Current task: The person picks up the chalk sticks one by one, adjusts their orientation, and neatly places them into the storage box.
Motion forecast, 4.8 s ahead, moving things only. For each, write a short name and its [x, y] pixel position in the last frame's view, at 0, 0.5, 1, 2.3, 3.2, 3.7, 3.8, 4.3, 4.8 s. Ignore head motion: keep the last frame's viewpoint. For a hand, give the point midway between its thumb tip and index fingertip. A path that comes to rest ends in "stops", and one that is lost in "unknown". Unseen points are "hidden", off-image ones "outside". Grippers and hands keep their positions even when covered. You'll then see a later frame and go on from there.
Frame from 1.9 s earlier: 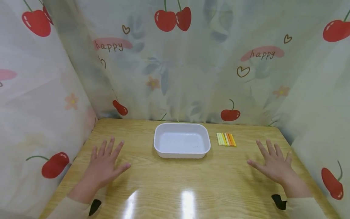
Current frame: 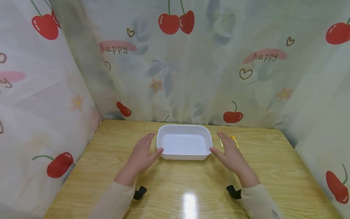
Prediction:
right hand: [212, 139] [205, 142] [204, 143] [205, 143] [218, 135] [226, 133] [227, 133] [230, 133] [232, 135]

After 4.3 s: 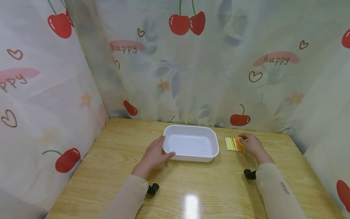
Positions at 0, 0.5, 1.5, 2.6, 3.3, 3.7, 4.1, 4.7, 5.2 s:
yellow chalk stick: hidden [243, 146] [246, 148] [243, 141] [221, 133] [205, 131] [193, 131] [179, 134] [174, 138]
right hand: [236, 136] [238, 138] [241, 143] [238, 136] [218, 127] [202, 125] [192, 125] [179, 128] [174, 133]

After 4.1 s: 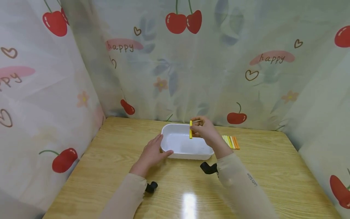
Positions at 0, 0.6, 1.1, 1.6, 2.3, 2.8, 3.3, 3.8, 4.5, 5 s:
yellow chalk stick: [191, 130] [177, 132] [172, 136] [170, 141] stops
right hand: [190, 123] [176, 127] [172, 131] [170, 136] [171, 137] [172, 134] [177, 128] [180, 128] [194, 128] [207, 127]

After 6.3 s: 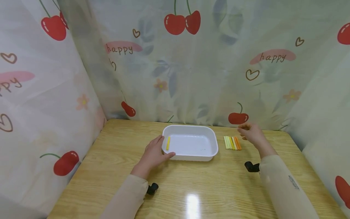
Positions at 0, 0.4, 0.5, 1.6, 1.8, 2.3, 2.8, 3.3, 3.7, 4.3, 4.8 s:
orange chalk stick: [238, 143] [238, 143] [238, 143] [239, 144] [239, 144] [242, 144] [243, 139] [240, 135] [236, 131] [218, 127] [196, 127]
right hand: [235, 127] [236, 131] [236, 132] [236, 139] [236, 139] [237, 137] [238, 133] [236, 128] [231, 124] [215, 119] [196, 120]

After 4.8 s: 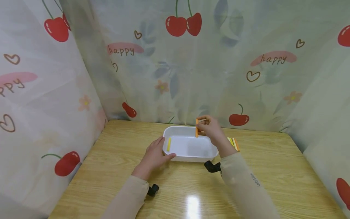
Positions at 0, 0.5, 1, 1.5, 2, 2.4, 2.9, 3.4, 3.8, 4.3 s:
orange chalk stick: [197, 128] [181, 133] [176, 139] [174, 143] [173, 144] stops
right hand: [196, 121] [182, 127] [177, 134] [175, 137] [175, 138] [174, 136] [178, 134] [187, 135] [198, 136] [214, 135]

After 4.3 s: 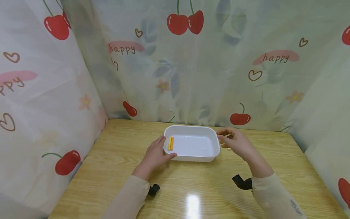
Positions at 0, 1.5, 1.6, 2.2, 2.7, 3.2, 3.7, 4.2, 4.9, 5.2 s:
orange chalk stick: [238, 144] [238, 144] [238, 144] [239, 145] [239, 144] [242, 145] [239, 141] [229, 136] [207, 131] [198, 131]
right hand: [215, 134] [235, 135] [235, 136] [234, 138] [235, 141] [237, 139] [234, 134] [225, 129] [204, 124] [196, 125]

